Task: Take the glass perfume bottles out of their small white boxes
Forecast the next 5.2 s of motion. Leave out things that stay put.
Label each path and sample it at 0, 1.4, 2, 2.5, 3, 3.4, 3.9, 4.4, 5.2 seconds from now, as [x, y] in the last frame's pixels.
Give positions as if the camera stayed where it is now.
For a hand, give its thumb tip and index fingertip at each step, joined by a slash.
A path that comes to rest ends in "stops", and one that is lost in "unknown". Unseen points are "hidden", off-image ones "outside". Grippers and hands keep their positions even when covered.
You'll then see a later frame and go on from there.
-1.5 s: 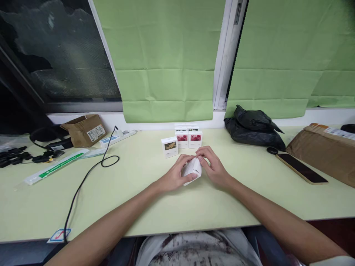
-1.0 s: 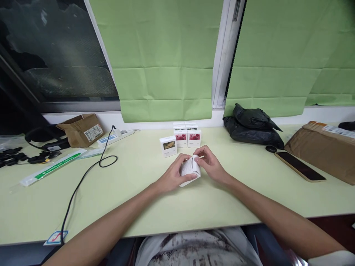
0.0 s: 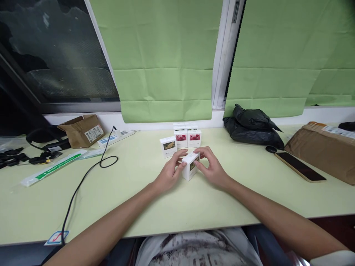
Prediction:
small white perfume box with yellow picture: [190, 166] [190, 164] [191, 163] [205, 149] [205, 148] [200, 148] [197, 147] [197, 147] [196, 144]
small white perfume box with yellow picture: [169, 146] [169, 146] [169, 146] [169, 147] [172, 147] [180, 147] [182, 147] [182, 146] [181, 144]
left hand: [185, 163]/[188, 152] [183, 161]/[187, 161] [181, 159]/[184, 154] [165, 148]/[160, 146] [168, 151]/[165, 148] [175, 152]/[174, 149] [176, 153]/[176, 149] [177, 153]/[174, 144] [178, 152]/[175, 142]
right hand: [197, 161]/[194, 154] [198, 160]/[192, 158] [200, 158]/[195, 156] [212, 145]/[215, 139] [210, 147]/[212, 144] [205, 150]/[206, 150] [203, 152]/[204, 147] [200, 155]/[197, 152] [197, 158]/[195, 152]

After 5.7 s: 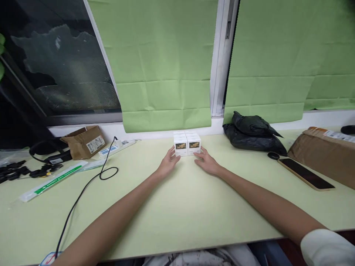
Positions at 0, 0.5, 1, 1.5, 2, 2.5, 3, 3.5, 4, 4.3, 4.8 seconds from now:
left hand: [181, 155]/[175, 146] [178, 156]/[175, 144] [176, 160]/[176, 157] stops

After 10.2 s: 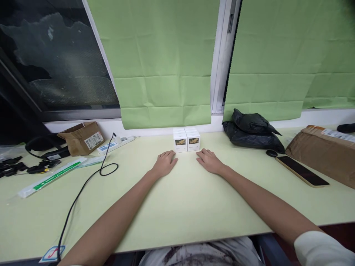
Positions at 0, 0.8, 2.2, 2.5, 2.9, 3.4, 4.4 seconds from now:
small white perfume box with yellow picture: [180, 143] [180, 143] [180, 143] [180, 144] [180, 144] [178, 151] [178, 153]
left hand: [177, 158]/[176, 155] [177, 158]/[176, 154] [179, 153]/[172, 141] [180, 153]/[174, 142] [178, 151]/[174, 143] [179, 154]/[175, 149] [183, 157]/[180, 151]

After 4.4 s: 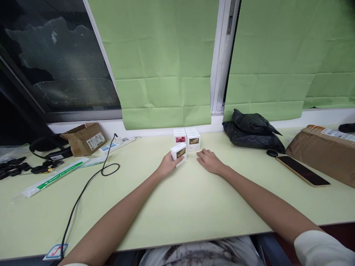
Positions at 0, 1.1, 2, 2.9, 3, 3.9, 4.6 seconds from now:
small white perfume box with yellow picture: [179, 153] [179, 153] [184, 156] [187, 161] [186, 162] [187, 162] [181, 155]
left hand: [184, 157]/[181, 151] [184, 157]/[181, 151] [186, 162]/[186, 148] [194, 173]/[189, 153] [194, 173]/[189, 153] [193, 175]/[190, 154] [188, 163]/[181, 149]
right hand: [198, 159]/[198, 156] [198, 159]/[197, 156] [198, 159]/[197, 156] [193, 161]/[191, 157] [192, 161]/[191, 156] [194, 163]/[189, 157] [193, 159]/[190, 165]

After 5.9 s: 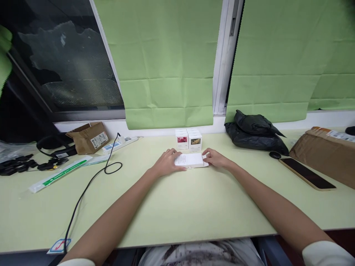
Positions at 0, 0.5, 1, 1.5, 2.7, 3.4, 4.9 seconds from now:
small white perfume box with yellow picture: [180, 160] [165, 151] [176, 148] [178, 149] [181, 154] [180, 152] [183, 168]
white inner cardboard insert: [195, 160] [198, 158] [202, 156] [207, 154] [207, 154] [207, 154] hidden
left hand: [185, 170]/[183, 155] [169, 147]/[167, 148] [178, 147]/[181, 144] [181, 150]/[182, 146] [181, 149]/[183, 145] [177, 147]/[182, 148] [178, 156]/[180, 155]
right hand: [204, 160]/[204, 157] [210, 156]/[206, 154] [191, 154]/[190, 155] [192, 157]/[191, 155] [191, 157]/[189, 155] [190, 159]/[189, 157] [191, 157]/[188, 161]

